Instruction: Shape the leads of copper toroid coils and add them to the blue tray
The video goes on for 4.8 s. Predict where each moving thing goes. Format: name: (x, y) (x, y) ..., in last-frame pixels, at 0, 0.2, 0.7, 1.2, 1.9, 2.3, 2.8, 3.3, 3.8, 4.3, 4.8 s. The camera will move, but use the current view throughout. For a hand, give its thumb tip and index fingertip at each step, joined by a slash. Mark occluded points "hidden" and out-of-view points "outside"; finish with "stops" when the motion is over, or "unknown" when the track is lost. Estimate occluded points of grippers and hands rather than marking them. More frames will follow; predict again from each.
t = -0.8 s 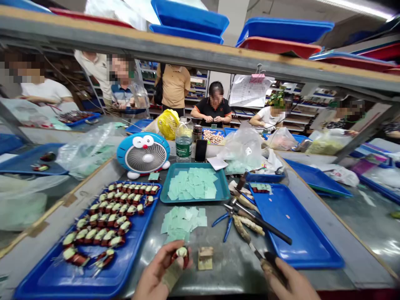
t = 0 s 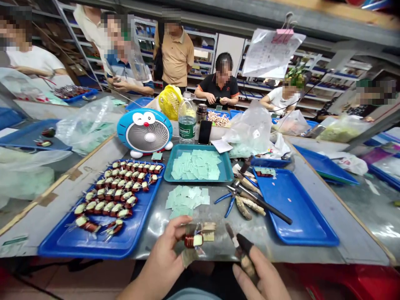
copper toroid coil: (194, 241) (198, 248) (201, 259) (206, 252) (203, 250) (201, 270) (186, 232) (190, 247) (181, 250) (183, 264) (178, 254)
pliers with taped handles: (242, 254) (232, 255) (231, 262) (239, 249) (234, 247) (227, 283) (233, 262) (224, 252) (227, 252) (229, 258) (230, 256)
left hand: (197, 247)/(191, 220) (196, 251)/(196, 230) (211, 299)/(211, 244) (193, 247)/(208, 244) (208, 254)/(212, 234) (210, 277)/(212, 253) (182, 226)/(196, 234) (195, 255)/(201, 243) (188, 257)/(191, 259) (198, 283)/(196, 272) (186, 270)/(193, 256)
right hand: (233, 272)/(230, 244) (241, 264)/(228, 244) (241, 266)/(225, 247) (224, 249)/(223, 247) (215, 242)/(211, 237) (214, 264)/(212, 271) (225, 272)/(221, 258) (225, 266)/(222, 264) (229, 257)/(226, 255) (238, 257)/(235, 257) (233, 259)/(230, 259)

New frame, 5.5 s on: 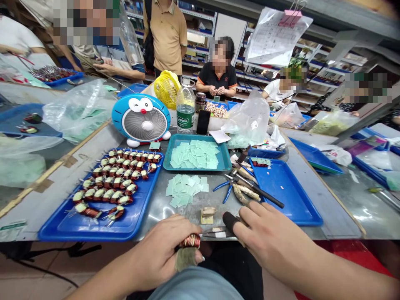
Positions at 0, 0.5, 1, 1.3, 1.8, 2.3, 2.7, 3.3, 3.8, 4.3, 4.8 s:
copper toroid coil: (190, 242) (187, 227) (192, 227) (195, 225) (196, 227) (199, 231) (195, 230) (200, 233) (201, 227) (205, 223) (200, 219)
pliers with taped handles: (231, 235) (224, 228) (225, 225) (227, 220) (229, 224) (228, 228) (223, 231) (230, 233) (230, 230) (233, 229) (227, 226)
left hand: (201, 259)/(201, 245) (190, 231)/(201, 232) (193, 226)/(203, 231) (198, 227)/(207, 234) (192, 224)/(203, 235) (195, 223)/(205, 241) (192, 228)/(205, 238) (208, 247)/(210, 234) (205, 239)/(207, 220) (213, 237)/(214, 218) (210, 229)/(210, 211)
right hand: (243, 235)/(243, 233) (225, 234)/(225, 234) (230, 225)/(225, 224) (228, 224)/(228, 226) (231, 229)/(235, 231) (238, 228)/(233, 230) (231, 231)/(224, 228) (235, 231)/(232, 235) (230, 235)/(224, 226) (240, 232)/(230, 223) (232, 229)/(227, 228)

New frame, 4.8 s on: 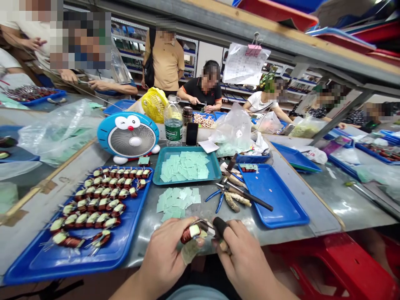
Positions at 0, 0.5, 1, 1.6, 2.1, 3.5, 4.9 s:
copper toroid coil: (191, 233) (195, 242) (188, 243) (196, 247) (197, 260) (201, 241) (201, 247)
pliers with taped handles: (219, 238) (226, 234) (226, 238) (231, 241) (233, 249) (230, 241) (227, 251)
left hand: (200, 242)/(200, 223) (203, 250)/(204, 236) (194, 250)/(200, 250) (205, 257)/(207, 241) (205, 275)/(211, 271) (205, 252)/(208, 223) (199, 248)/(202, 235)
right hand: (224, 239)/(219, 239) (235, 234)/(230, 236) (229, 236)/(224, 232) (233, 239)/(229, 233) (237, 240)/(223, 232) (220, 250)/(214, 234) (233, 252)/(229, 253)

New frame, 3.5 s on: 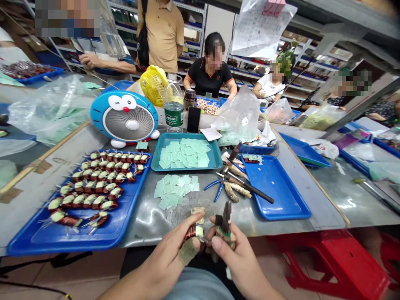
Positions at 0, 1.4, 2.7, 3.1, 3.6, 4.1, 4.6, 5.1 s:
pliers with taped handles: (226, 233) (222, 243) (229, 231) (221, 225) (223, 229) (221, 231) (223, 227) (227, 223)
left hand: (198, 244)/(204, 215) (193, 239)/(196, 227) (188, 234)/(190, 221) (190, 233)/(192, 224) (190, 228)/(198, 229) (199, 239)/(200, 223) (193, 237)/(198, 239) (200, 227)/(203, 234)
right hand: (214, 243)/(209, 225) (228, 244)/(223, 244) (220, 233)/(218, 215) (202, 231)/(204, 216) (226, 229)/(219, 225) (226, 233)/(226, 235) (225, 231)/(225, 232) (235, 224)/(229, 223)

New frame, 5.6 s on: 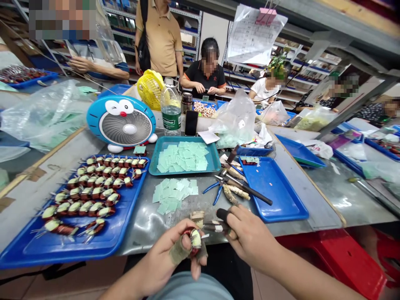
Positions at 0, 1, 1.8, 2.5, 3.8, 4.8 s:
copper toroid coil: (192, 240) (197, 237) (198, 236) (200, 238) (201, 249) (121, 242)
pliers with taped handles: (226, 229) (224, 243) (223, 241) (230, 235) (227, 241) (156, 214)
left hand: (189, 240)/(200, 245) (203, 252)/(206, 238) (206, 250)/(205, 225) (209, 249)/(206, 238) (208, 256)/(212, 256) (125, 243)/(133, 235)
right hand: (230, 229)/(227, 228) (226, 249)/(226, 251) (224, 245)/(225, 249) (239, 239)/(234, 238) (233, 241)/(222, 228) (157, 213)/(162, 206)

